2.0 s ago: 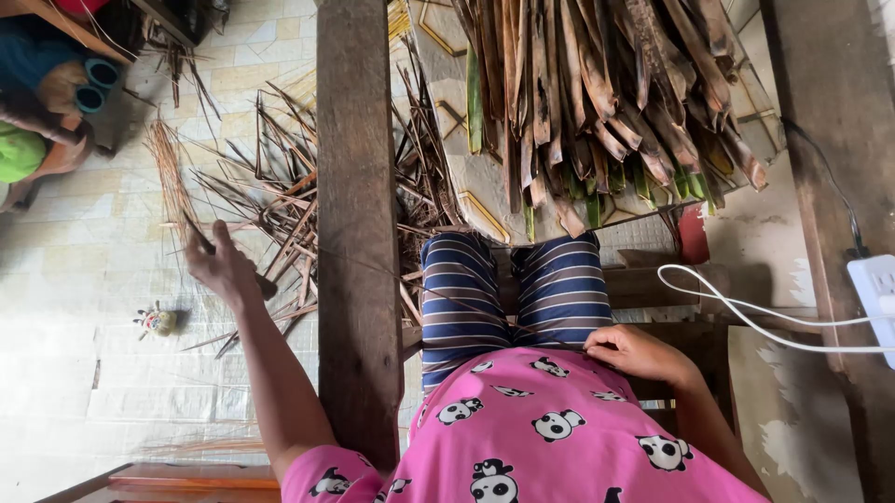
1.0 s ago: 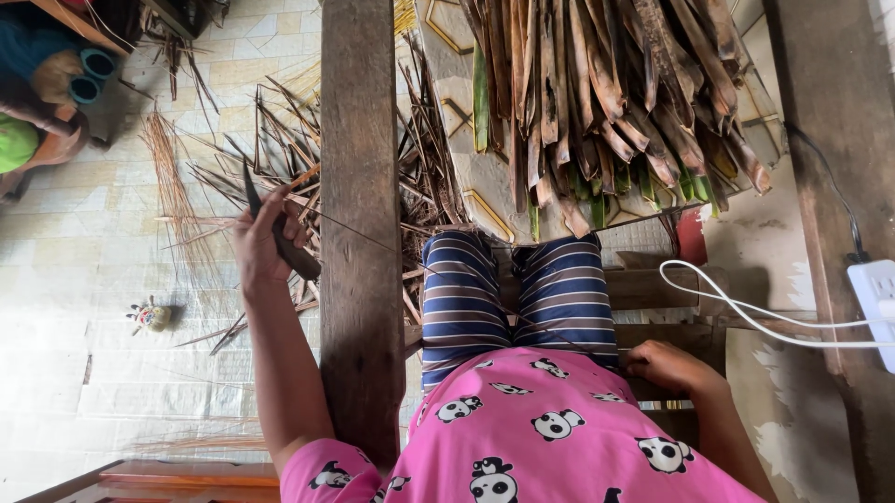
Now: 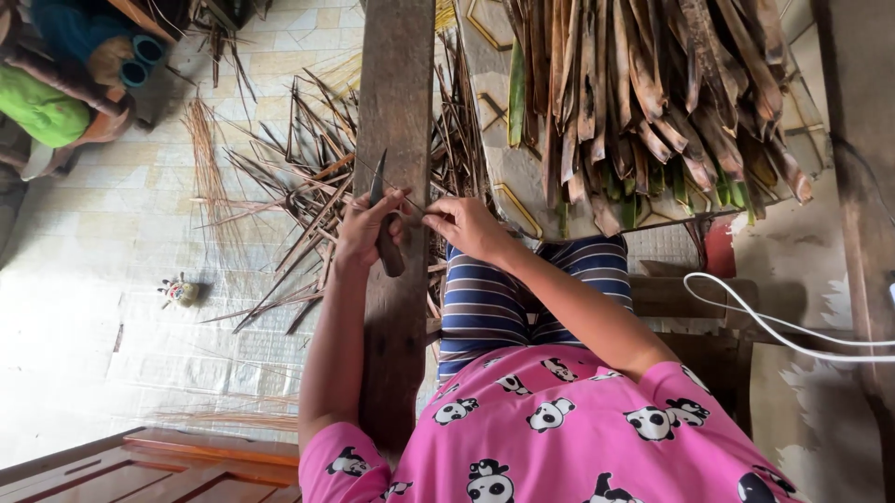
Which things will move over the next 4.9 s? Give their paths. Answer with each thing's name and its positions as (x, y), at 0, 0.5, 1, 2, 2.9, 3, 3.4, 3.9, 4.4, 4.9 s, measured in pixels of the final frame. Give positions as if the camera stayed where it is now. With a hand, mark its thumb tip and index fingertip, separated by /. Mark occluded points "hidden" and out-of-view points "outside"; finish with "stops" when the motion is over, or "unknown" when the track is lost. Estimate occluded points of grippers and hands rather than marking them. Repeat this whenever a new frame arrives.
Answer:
small knife with dark wooden handle: (380, 221) (383, 221) (415, 221) (414, 227) (365, 216) (353, 215) (316, 217) (420, 229) stops
thin palm leaf midrib: (422, 214) (432, 181) (434, 181) (434, 191) (428, 191) (428, 193) (425, 189) (426, 174) stops
left hand: (402, 192)/(401, 197) (377, 185)/(388, 179) (420, 191)/(426, 177) (425, 197)/(430, 185) (369, 182)/(373, 169) (353, 180)/(357, 167) (297, 181)/(299, 163) (427, 197)/(433, 182) (430, 196)/(435, 183) (423, 194)/(427, 183)
right hand: (424, 219)/(420, 215) (438, 187)/(435, 185) (438, 184)/(435, 182) (438, 188)/(436, 187) (436, 196)/(436, 197) (436, 198)/(435, 199) (435, 197)/(435, 198) (441, 189)/(442, 189) stops

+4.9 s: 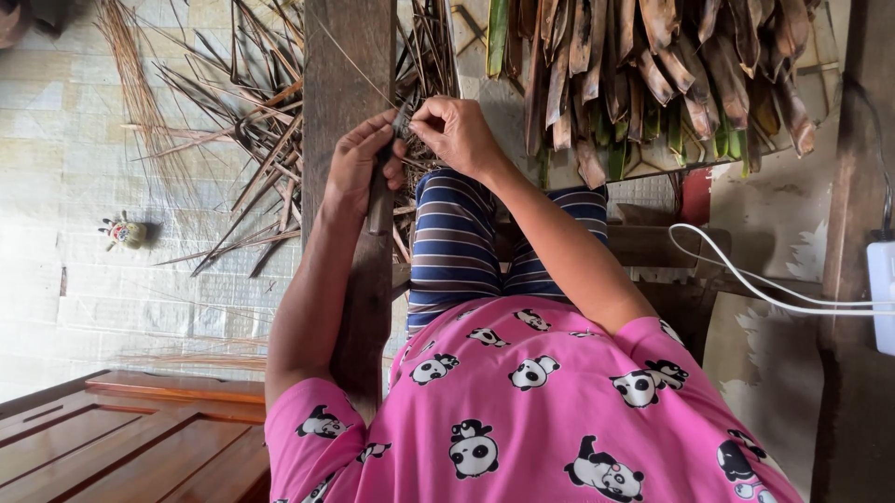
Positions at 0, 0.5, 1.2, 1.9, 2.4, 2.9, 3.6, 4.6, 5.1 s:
small knife with dark wooden handle: (386, 168) (314, 150) (382, 172) (314, 159) (257, 146) (385, 173) (302, 151) (364, 169) (261, 149)
thin palm leaf midrib: (397, 109) (396, 134) (402, 120) (396, 133) (396, 137) (403, 121) (398, 132) stops
left hand: (389, 128)/(395, 115) (306, 106)/(305, 90) (391, 138)/(399, 120) (310, 112)/(313, 95) (237, 107)/(231, 80) (395, 136)/(404, 120) (290, 102)/(295, 82) (368, 127)/(374, 114) (234, 106)/(235, 85)
right hand: (412, 124)/(410, 126) (402, 140)/(405, 144) (411, 127)/(408, 127) (405, 138)/(402, 137) (405, 142)/(410, 149) (410, 130)/(410, 129) (407, 138)/(406, 139) stops

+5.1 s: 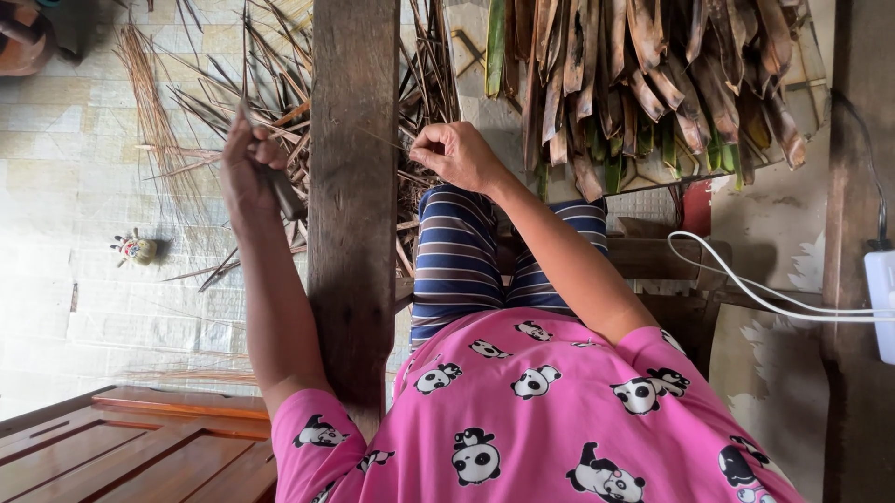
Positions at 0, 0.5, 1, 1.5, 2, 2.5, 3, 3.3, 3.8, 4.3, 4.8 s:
small knife with dark wooden handle: (270, 165) (385, 190) (386, 188) (329, 172) (307, 178) (385, 190) (340, 176) (278, 170) (372, 189) (341, 176) (321, 178)
left hand: (245, 124)/(246, 105) (394, 153)/(401, 136) (398, 152)/(404, 139) (326, 128)/(330, 114) (299, 127)/(308, 107) (396, 152)/(403, 140) (342, 133)/(346, 118) (261, 121)/(265, 101) (379, 150)/(388, 131) (340, 132)/(345, 117) (312, 125)/(317, 107)

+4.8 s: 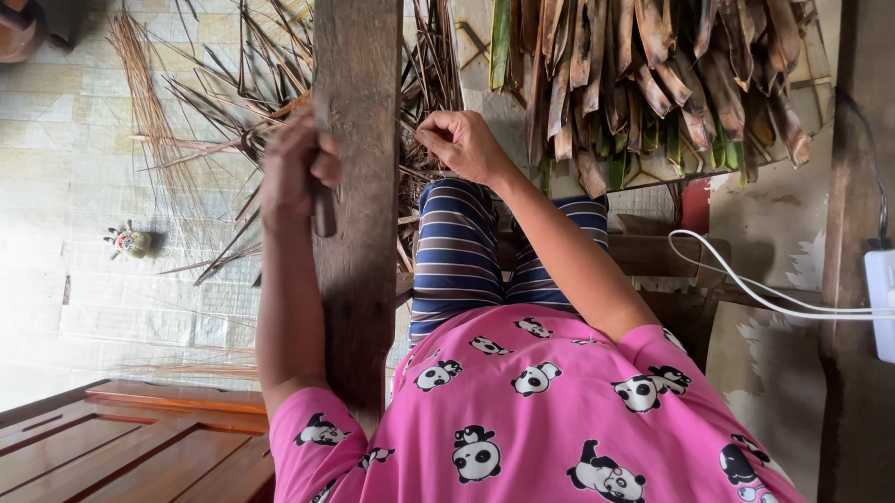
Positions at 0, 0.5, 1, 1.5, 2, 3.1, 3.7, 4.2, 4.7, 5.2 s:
small knife with dark wooden handle: (320, 172) (357, 174) (345, 174) (381, 184) (318, 166) (385, 185) (369, 175) (310, 163) (346, 183) (374, 180)
thin palm leaf midrib: (407, 127) (403, 136) (404, 136) (402, 130) (403, 144) (406, 129) (402, 130) (399, 146) (404, 131) (405, 137)
left hand: (311, 118)/(316, 100) (360, 129)/(368, 114) (345, 129)/(353, 112) (392, 145)/(399, 134) (313, 118)/(318, 103) (398, 146)/(405, 132) (369, 131)/(376, 120) (299, 116)/(303, 96) (351, 138)/(354, 119) (378, 140)/(385, 129)
right hand: (417, 134)/(417, 145) (412, 138)/(408, 144) (412, 144)/(408, 147) (414, 142)/(413, 147) (410, 147)/(411, 152) (415, 133)/(414, 144) (414, 138)/(409, 147) (410, 152)/(408, 160) (410, 140)/(407, 142) (412, 141)/(409, 146)

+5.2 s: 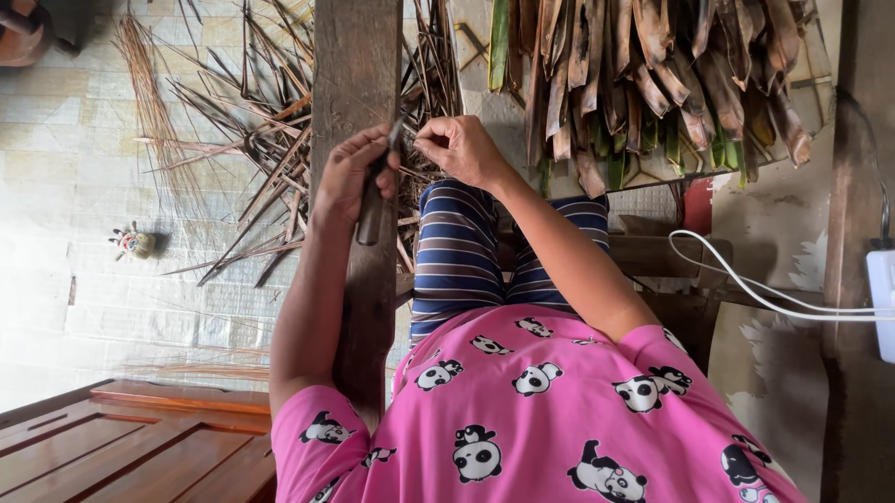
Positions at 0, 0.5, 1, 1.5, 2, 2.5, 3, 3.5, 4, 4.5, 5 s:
small knife with dark wooden handle: (376, 182) (274, 154) (386, 187) (321, 167) (328, 176) (368, 179) (280, 160) (388, 183) (330, 167) (344, 176) (377, 184)
left hand: (381, 142)/(387, 130) (249, 117)/(246, 93) (397, 151)/(405, 137) (313, 122)/(319, 105) (324, 130)/(328, 110) (370, 138)/(377, 124) (246, 105)/(270, 118) (398, 147)/(405, 133) (323, 120)/(329, 105) (342, 133)/(350, 115) (388, 145)/(396, 132)

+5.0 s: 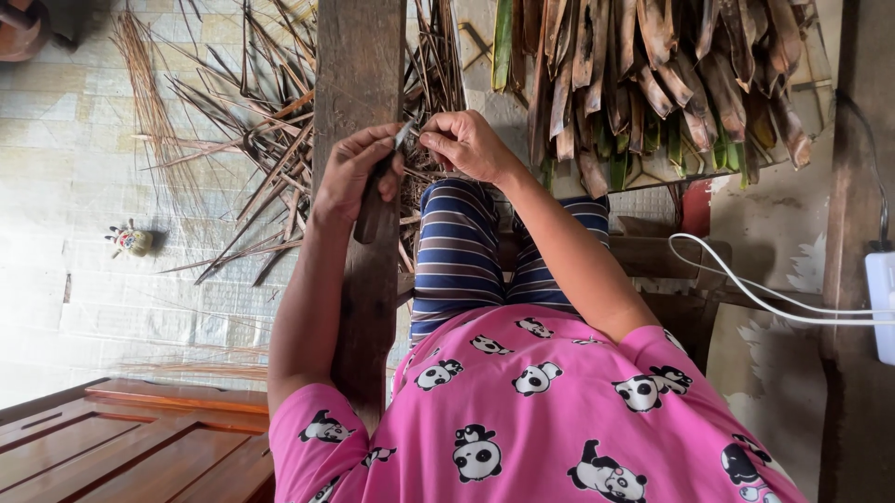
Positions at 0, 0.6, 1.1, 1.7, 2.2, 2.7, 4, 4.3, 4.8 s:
small knife with dark wooden handle: (378, 180) (263, 148) (382, 183) (375, 181) (383, 181) (373, 175) (370, 182) (325, 166) (352, 178)
left hand: (389, 142)/(397, 129) (232, 105)/(228, 75) (395, 146)/(402, 131) (381, 141)/(389, 120) (393, 140)/(402, 127) (379, 136)/(385, 123) (378, 143)/(384, 129) (321, 122)/(325, 106) (357, 138)/(366, 121)

